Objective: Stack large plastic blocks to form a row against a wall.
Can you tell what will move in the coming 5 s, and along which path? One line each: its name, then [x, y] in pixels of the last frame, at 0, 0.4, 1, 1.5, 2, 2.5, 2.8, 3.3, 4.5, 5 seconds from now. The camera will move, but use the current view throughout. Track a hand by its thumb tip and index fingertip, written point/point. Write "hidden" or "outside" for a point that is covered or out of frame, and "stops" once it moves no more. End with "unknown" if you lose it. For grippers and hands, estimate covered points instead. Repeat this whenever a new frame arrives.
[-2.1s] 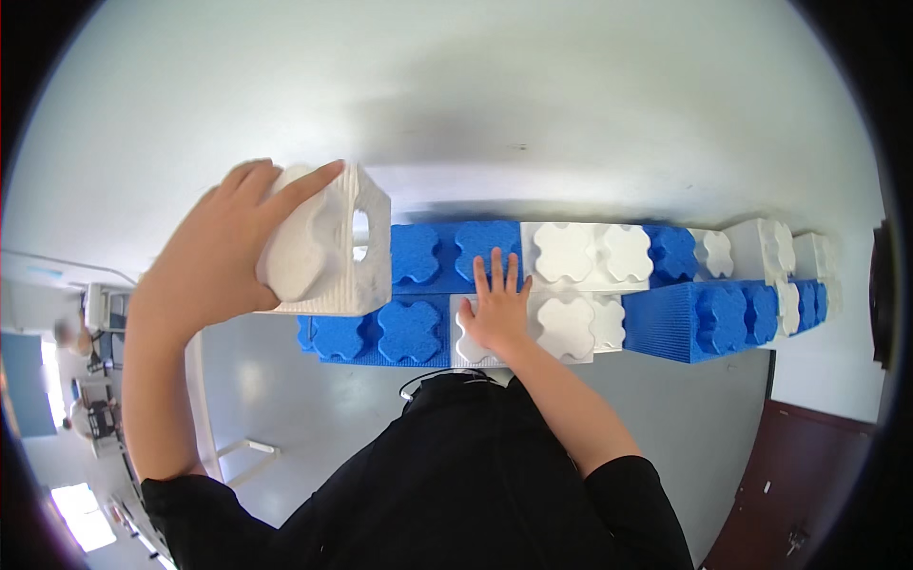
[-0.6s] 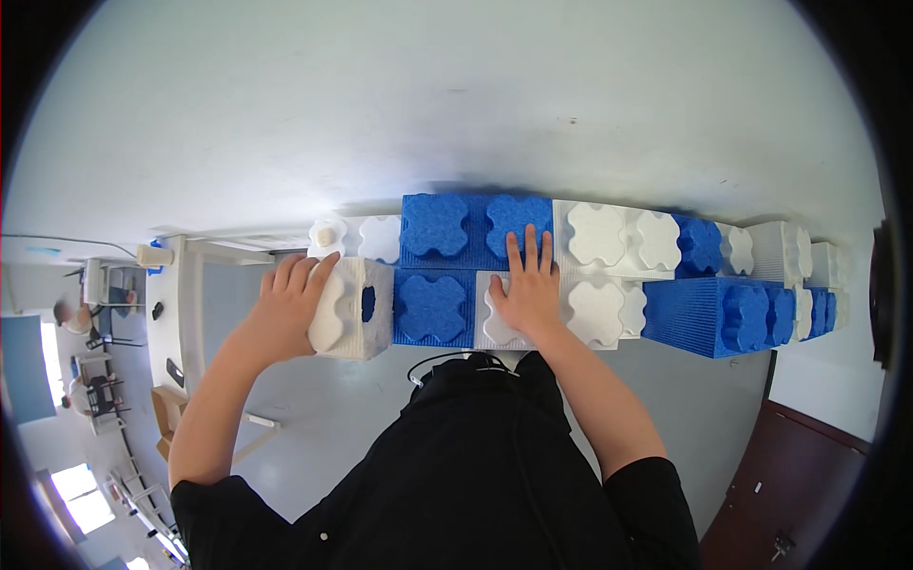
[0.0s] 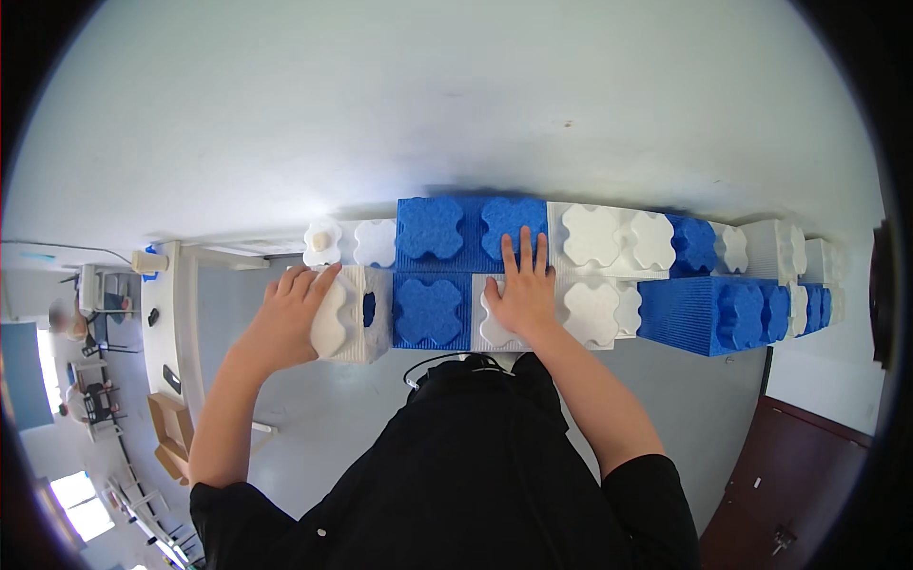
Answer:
white single-stud block: [347, 312] [327, 311] [426, 322] [429, 315] [429, 316] [428, 320] [428, 318] [428, 317] [412, 311] [388, 244]
left hand: [314, 342]/[336, 265] [289, 354]/[298, 251] [401, 353]/[440, 264] [404, 341]/[443, 261] [411, 340]/[442, 266] [397, 343]/[436, 271] [397, 340]/[440, 268] [407, 347]/[438, 268] [383, 277]/[377, 270] [383, 279]/[377, 269]
right hand: [492, 283]/[508, 236] [493, 282]/[508, 237] [488, 282]/[505, 236] [488, 284]/[504, 237] [488, 284]/[504, 237] [487, 284]/[503, 237] [488, 284]/[504, 237] [489, 283]/[503, 237] [445, 339]/[396, 267] [470, 297]/[374, 132]

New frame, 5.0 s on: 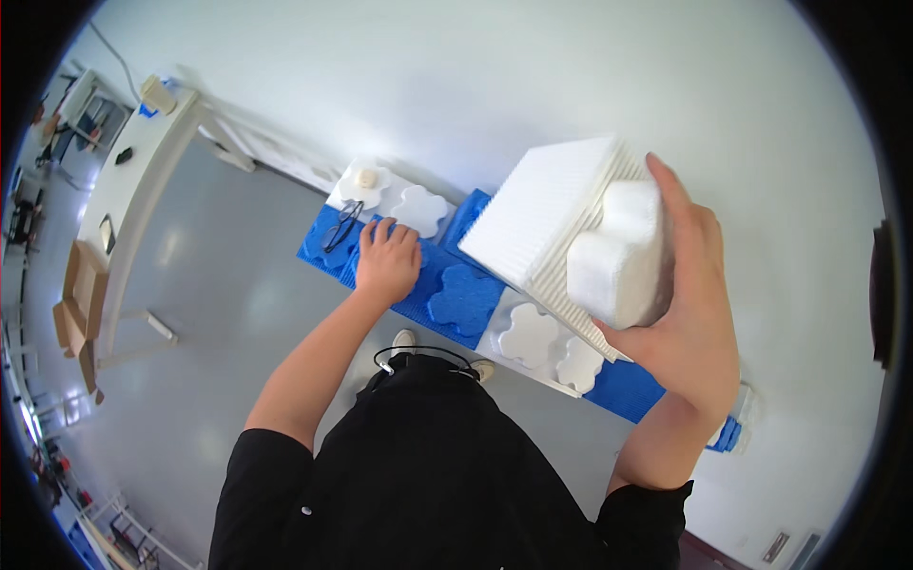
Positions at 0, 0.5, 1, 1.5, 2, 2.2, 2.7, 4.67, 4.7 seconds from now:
white single-stud block: [573, 242] [543, 341] [538, 337] [532, 332] [535, 332] [534, 333] [564, 327] [587, 366] [587, 366]
right hand: [601, 312]/[642, 175] [565, 388]/[566, 308] [553, 372]/[553, 306] [547, 369]/[548, 302] [551, 366]/[546, 297] [551, 365]/[545, 296] [587, 377]/[591, 293] [583, 386]/[590, 328] [584, 386]/[591, 329]

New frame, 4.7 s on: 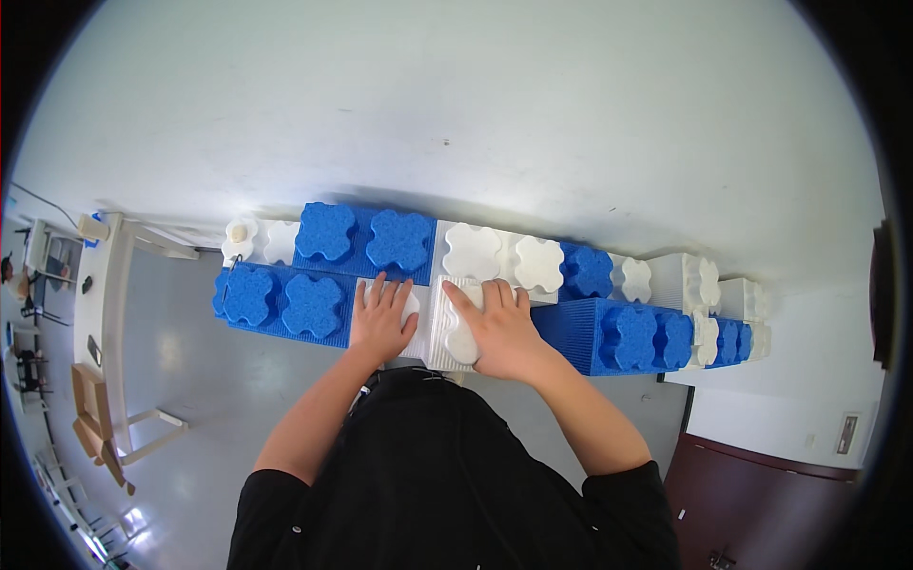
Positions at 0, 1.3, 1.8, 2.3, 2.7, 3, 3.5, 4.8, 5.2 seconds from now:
white single-stud block: [468, 326] [531, 338] [517, 332] [514, 333] [509, 330] [509, 330] [508, 329] [554, 252] [548, 252]
right hand: [481, 350]/[448, 285] [551, 354]/[547, 301] [527, 343]/[524, 296] [519, 345]/[522, 295] [513, 334]/[515, 295] unknown

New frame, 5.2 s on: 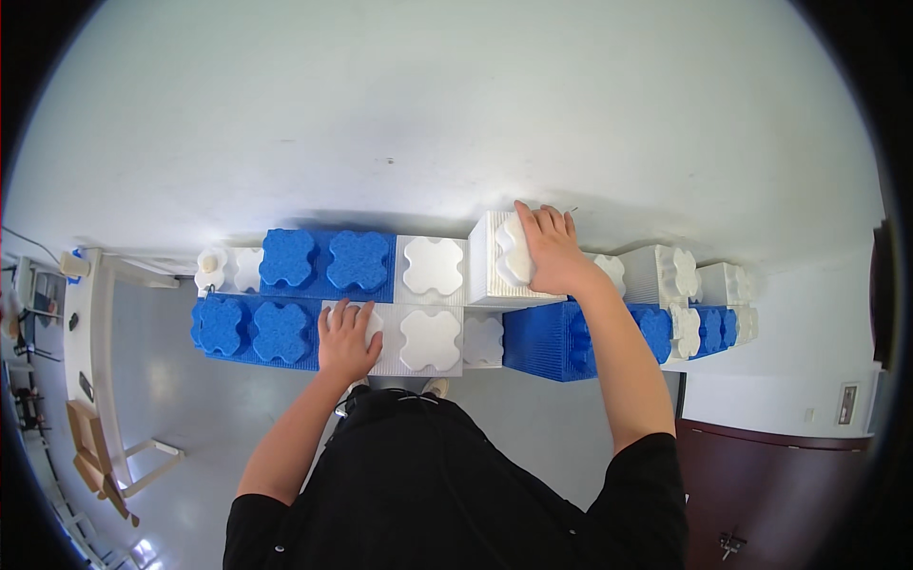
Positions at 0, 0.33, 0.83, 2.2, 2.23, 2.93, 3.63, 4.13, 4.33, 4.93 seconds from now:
white single-stud block: [511, 258] [509, 262] [517, 254] [435, 252] [435, 252] [433, 289] [436, 338] [433, 337] [429, 339] [420, 324]
right hand: [538, 269]/[522, 204] [538, 271]/[521, 211] [550, 275]/[538, 193] [447, 284]/[435, 199] [447, 284]/[435, 200] [471, 322]/[449, 222] [463, 369]/[437, 286] [462, 370]/[444, 288] [455, 369]/[432, 292] [458, 365]/[444, 264]

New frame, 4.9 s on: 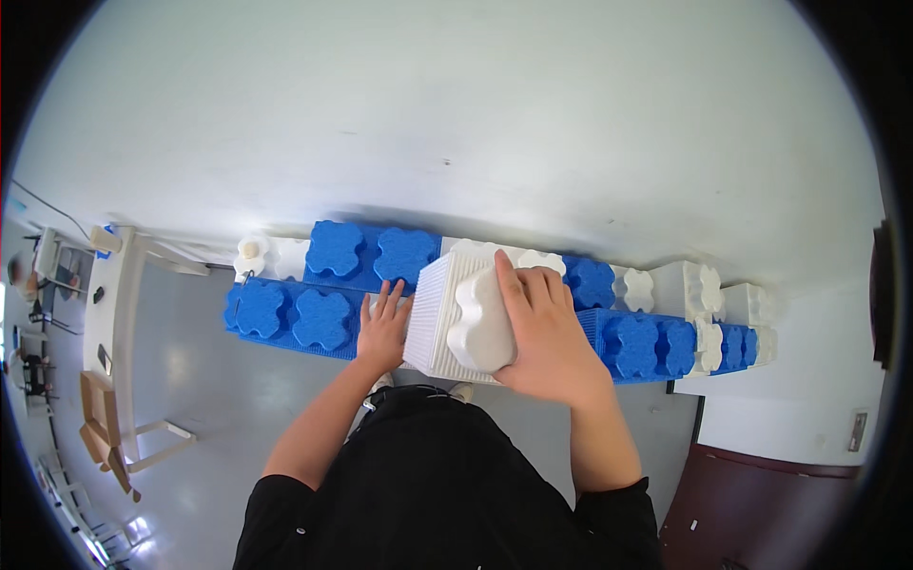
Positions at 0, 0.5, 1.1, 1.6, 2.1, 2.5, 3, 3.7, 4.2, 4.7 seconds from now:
white single-stud block: [469, 316] [381, 320] [390, 338] [397, 330] [398, 326] [395, 330] [398, 331] [413, 239] stops
left hand: [407, 328]/[408, 297] [343, 316]/[332, 267] [403, 368]/[404, 305] [389, 379]/[427, 295] [398, 369]/[437, 294] [397, 374]/[428, 303] [369, 355]/[423, 306] [379, 264]/[435, 190] [383, 278]/[437, 200] [382, 280]/[433, 201]
right hand: [501, 359]/[498, 260] [388, 351]/[383, 261] [454, 338]/[469, 309] [448, 335]/[465, 312] stops

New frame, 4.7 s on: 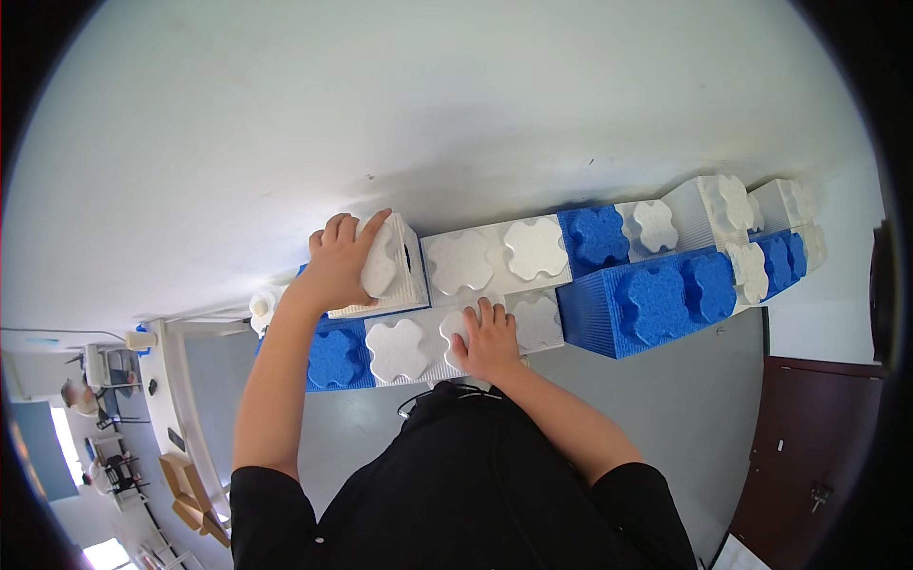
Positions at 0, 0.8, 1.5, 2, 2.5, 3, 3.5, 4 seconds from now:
white single-stud block: [378, 265] [378, 265] [383, 267] [377, 266] [372, 267] [378, 264] [287, 276] [299, 279]
left hand: [367, 308]/[385, 213] [372, 300]/[386, 209] [368, 296]/[392, 213] [362, 296]/[393, 210] [376, 335]/[333, 295] [414, 344]/[353, 296] [363, 340]/[319, 318] [323, 360]/[288, 342]
right hand: [456, 340]/[469, 310] [457, 333]/[470, 302] [460, 334]/[471, 294] [444, 318]/[454, 269] [411, 268]/[414, 212] [403, 290]/[357, 218] [320, 293]/[263, 216] [318, 296]/[272, 227]

